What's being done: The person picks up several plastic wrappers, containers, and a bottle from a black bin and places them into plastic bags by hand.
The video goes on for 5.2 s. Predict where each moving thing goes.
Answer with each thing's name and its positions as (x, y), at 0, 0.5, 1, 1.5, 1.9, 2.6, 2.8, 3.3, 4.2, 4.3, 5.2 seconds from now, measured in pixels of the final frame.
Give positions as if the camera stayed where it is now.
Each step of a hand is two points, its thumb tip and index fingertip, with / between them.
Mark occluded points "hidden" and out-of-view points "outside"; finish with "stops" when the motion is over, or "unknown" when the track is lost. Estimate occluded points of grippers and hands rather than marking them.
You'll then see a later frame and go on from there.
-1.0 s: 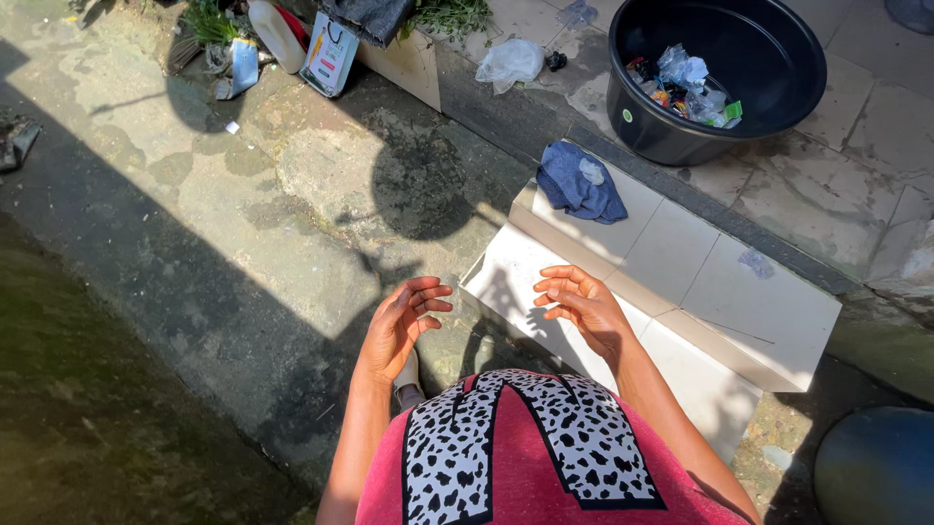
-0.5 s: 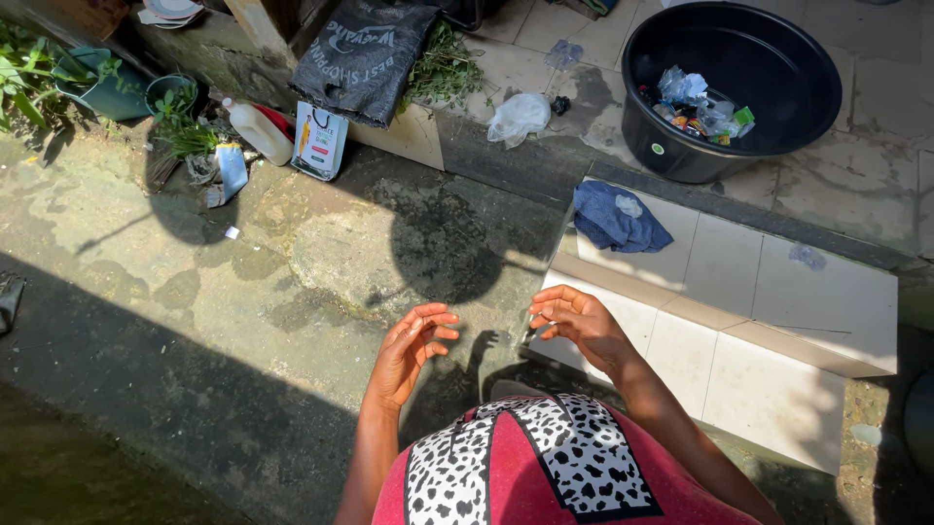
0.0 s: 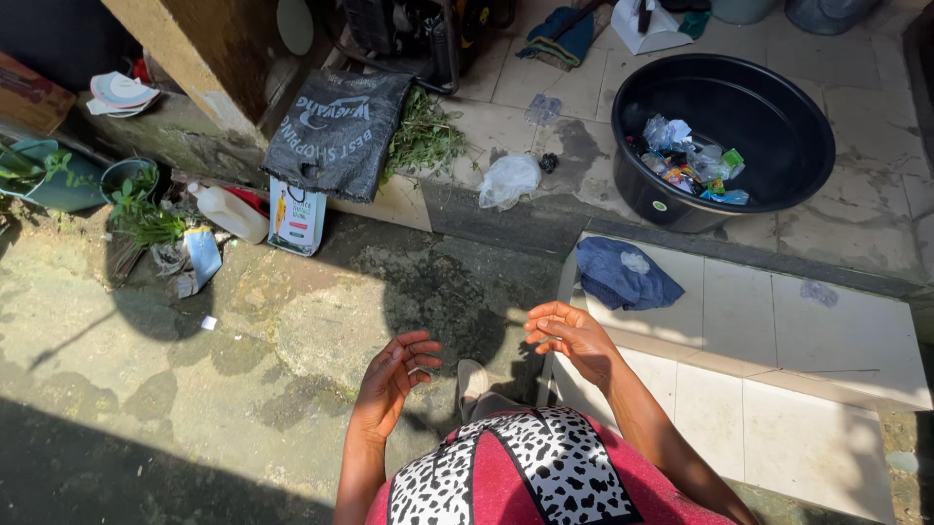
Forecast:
blue sachet and red wrapper bunch: (721, 195) (721, 195) (721, 195) (721, 195) (721, 195) (721, 195) (721, 195) (721, 195) (610, 131) (610, 131) (614, 105)
crumpled clear plastic wrapper: hidden hidden (524, 174) (524, 174) (524, 174) (524, 174) (524, 174) (524, 174) (526, 168) (523, 166) (560, 173)
left hand: (401, 351)/(425, 338) (387, 188)/(407, 189) (407, 98)/(424, 111) (407, 46)/(422, 66) (432, 57)/(439, 64) (545, 84)/(549, 112) (556, 102)/(558, 128) (555, 123)/(552, 145) (550, 134)/(547, 138) (547, 133)/(544, 136) (580, 132)/(579, 136)
right hand: (540, 322)/(532, 317) (497, 199)/(492, 195) (510, 173)/(508, 172) (460, 117)/(464, 113) (506, 158)/(512, 156) (586, 191)/(596, 194) (579, 194)/(598, 196) (579, 194)/(594, 200) (570, 173)/(588, 180) (565, 172)/(595, 182) (582, 147)/(591, 143)

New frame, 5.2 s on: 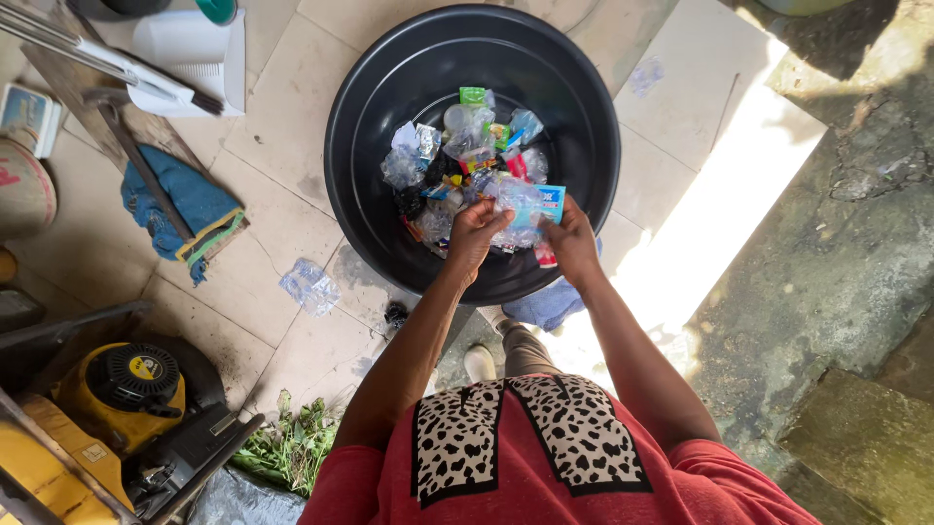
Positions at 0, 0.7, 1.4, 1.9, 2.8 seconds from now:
blue sachet and red wrapper bunch: (546, 207) (607, 247) (906, 472) outside outside
crumpled clear plastic wrapper: (512, 204) (574, 218) (791, 323) outside outside
left hand: (511, 213)/(511, 210) (594, 263)/(597, 232) (893, 487)/(885, 422) outside outside
right hand: (537, 220)/(535, 199) (631, 278)/(619, 255) (906, 516)/(932, 487) outside outside

